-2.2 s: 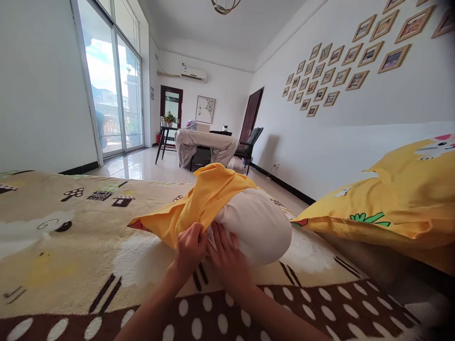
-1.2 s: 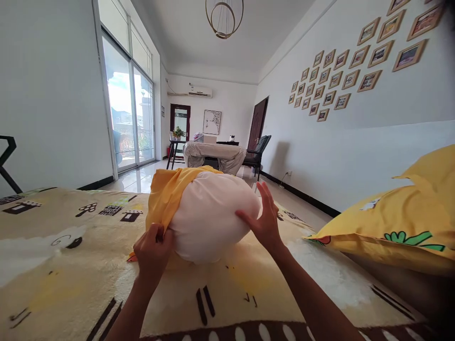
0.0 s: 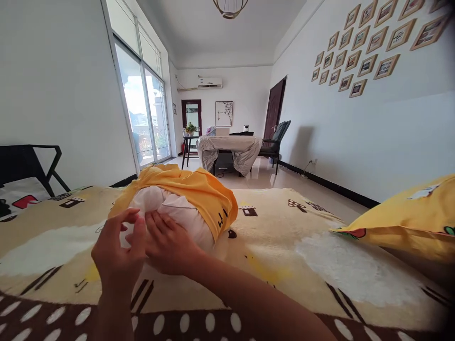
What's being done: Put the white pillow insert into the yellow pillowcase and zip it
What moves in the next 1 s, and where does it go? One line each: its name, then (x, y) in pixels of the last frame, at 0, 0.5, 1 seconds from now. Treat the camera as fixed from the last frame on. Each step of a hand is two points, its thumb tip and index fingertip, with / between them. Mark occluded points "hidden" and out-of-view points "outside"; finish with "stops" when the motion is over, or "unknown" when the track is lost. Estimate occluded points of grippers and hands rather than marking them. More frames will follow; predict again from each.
white pillow insert: (174, 213) (165, 229) (165, 240)
yellow pillowcase: (203, 191) (179, 184) (175, 183)
left hand: (148, 218)/(146, 211) (202, 236)/(206, 223) (216, 249)/(221, 241)
right hand: (143, 251)/(143, 233) (216, 219)/(213, 204) (220, 226)/(211, 213)

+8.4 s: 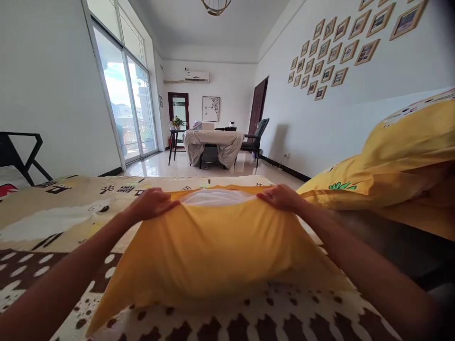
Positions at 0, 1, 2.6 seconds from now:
white pillow insert: (215, 198) (206, 175) (208, 212)
yellow pillowcase: (217, 246) (214, 213) (212, 188)
left hand: (178, 203)/(162, 211) (169, 167)/(167, 169) (140, 191)/(140, 173)
right hand: (259, 194)/(270, 204) (237, 171)/(246, 169) (287, 185)/(287, 174)

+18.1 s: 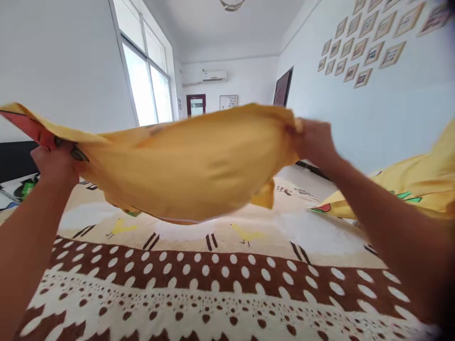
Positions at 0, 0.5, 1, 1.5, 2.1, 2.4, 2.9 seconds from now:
white pillow insert: hidden hidden (213, 219) (225, 195) (231, 203) (235, 182) (236, 213)
yellow pillowcase: hidden hidden (217, 166) (230, 233) (233, 237) (234, 228) (225, 268)

